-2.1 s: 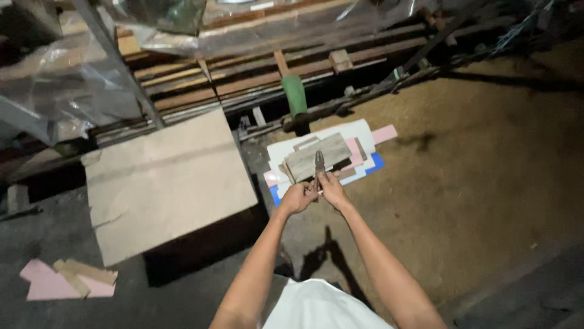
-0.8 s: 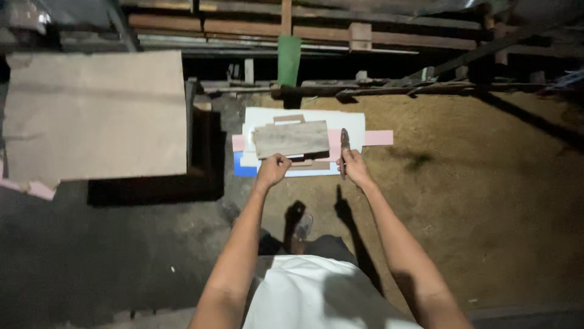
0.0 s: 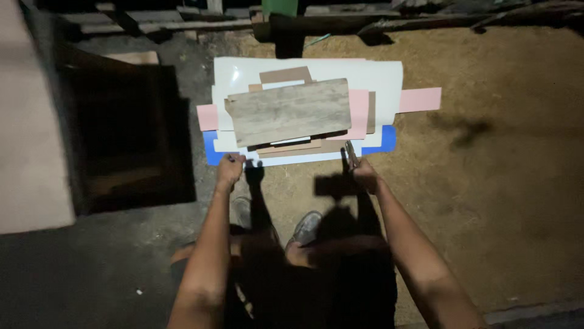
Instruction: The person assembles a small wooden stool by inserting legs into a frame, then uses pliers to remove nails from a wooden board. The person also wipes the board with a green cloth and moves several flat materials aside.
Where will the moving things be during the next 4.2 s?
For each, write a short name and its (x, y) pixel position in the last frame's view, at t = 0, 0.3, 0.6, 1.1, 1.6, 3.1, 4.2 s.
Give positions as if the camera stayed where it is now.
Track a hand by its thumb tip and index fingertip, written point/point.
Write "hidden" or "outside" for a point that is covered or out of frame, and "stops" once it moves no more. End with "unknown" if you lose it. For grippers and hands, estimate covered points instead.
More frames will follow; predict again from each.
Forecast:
metal locking pliers: (353, 160) (347, 152) (345, 154) (343, 156) (346, 157) outside outside
pale wooden board: (289, 112) (289, 112) (291, 115) (290, 118) (291, 121) outside outside
left hand: (243, 153)/(234, 153) (242, 143)/(234, 147) (243, 145)/(241, 145) (241, 147)/(236, 150) (243, 149)/(240, 150) outside outside
right hand: (351, 164)/(352, 164) (348, 160)/(349, 158) (344, 162)/(347, 159) (348, 169)/(348, 162) (345, 167)/(345, 161) outside outside

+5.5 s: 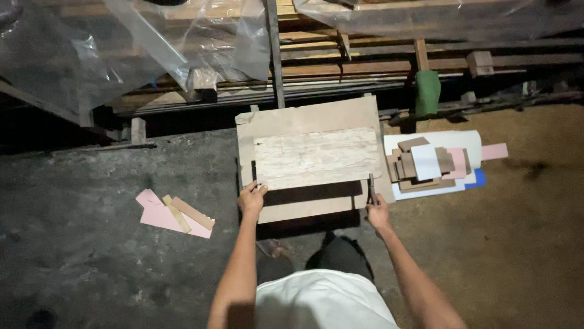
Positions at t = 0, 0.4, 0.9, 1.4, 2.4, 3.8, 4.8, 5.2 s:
metal locking pliers: (372, 193) (368, 190) (356, 172) (353, 168) (348, 158) (351, 156) (356, 169) (359, 184)
pale wooden board: (318, 158) (314, 157) (304, 144) (303, 141) (298, 133) (296, 133) (299, 117) (299, 117)
left hand: (265, 186)/(257, 180) (264, 184)/(257, 179) (258, 171)/(250, 169) (258, 166)/(251, 163) (254, 156)/(249, 155) (253, 157)/(247, 158) (259, 159)/(247, 156) (259, 173)/(247, 168)
right hand: (368, 204)/(369, 200) (363, 203)/(364, 200) (355, 183)/(353, 183) (351, 176)/(351, 175) (345, 168)/(345, 166) (355, 163)/(352, 163) (359, 178)/(355, 175) (360, 193)/(357, 189)

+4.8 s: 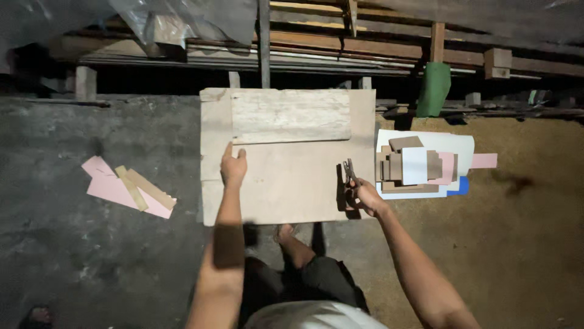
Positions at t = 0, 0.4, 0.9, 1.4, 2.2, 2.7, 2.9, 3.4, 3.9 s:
metal locking pliers: (352, 180) (353, 199) (370, 227) (437, 264) (477, 244) (490, 231) (491, 221) (437, 206) (401, 204)
left hand: (243, 151)/(230, 144) (241, 171)/(228, 161) (255, 213)/(253, 209) (338, 224)/(329, 222) (383, 200)/(374, 197) (392, 197)/(383, 196) (397, 204)/(386, 205) (390, 204)/(383, 208) (386, 189)/(382, 192)
right hand: (354, 191)/(350, 186) (353, 210)/(349, 204) (367, 244)/(365, 236) (435, 266)/(428, 264) (477, 245)/(469, 247) (492, 231)/(486, 239) (492, 227)/(490, 233) (440, 214)/(439, 216) (403, 211)/(401, 206)

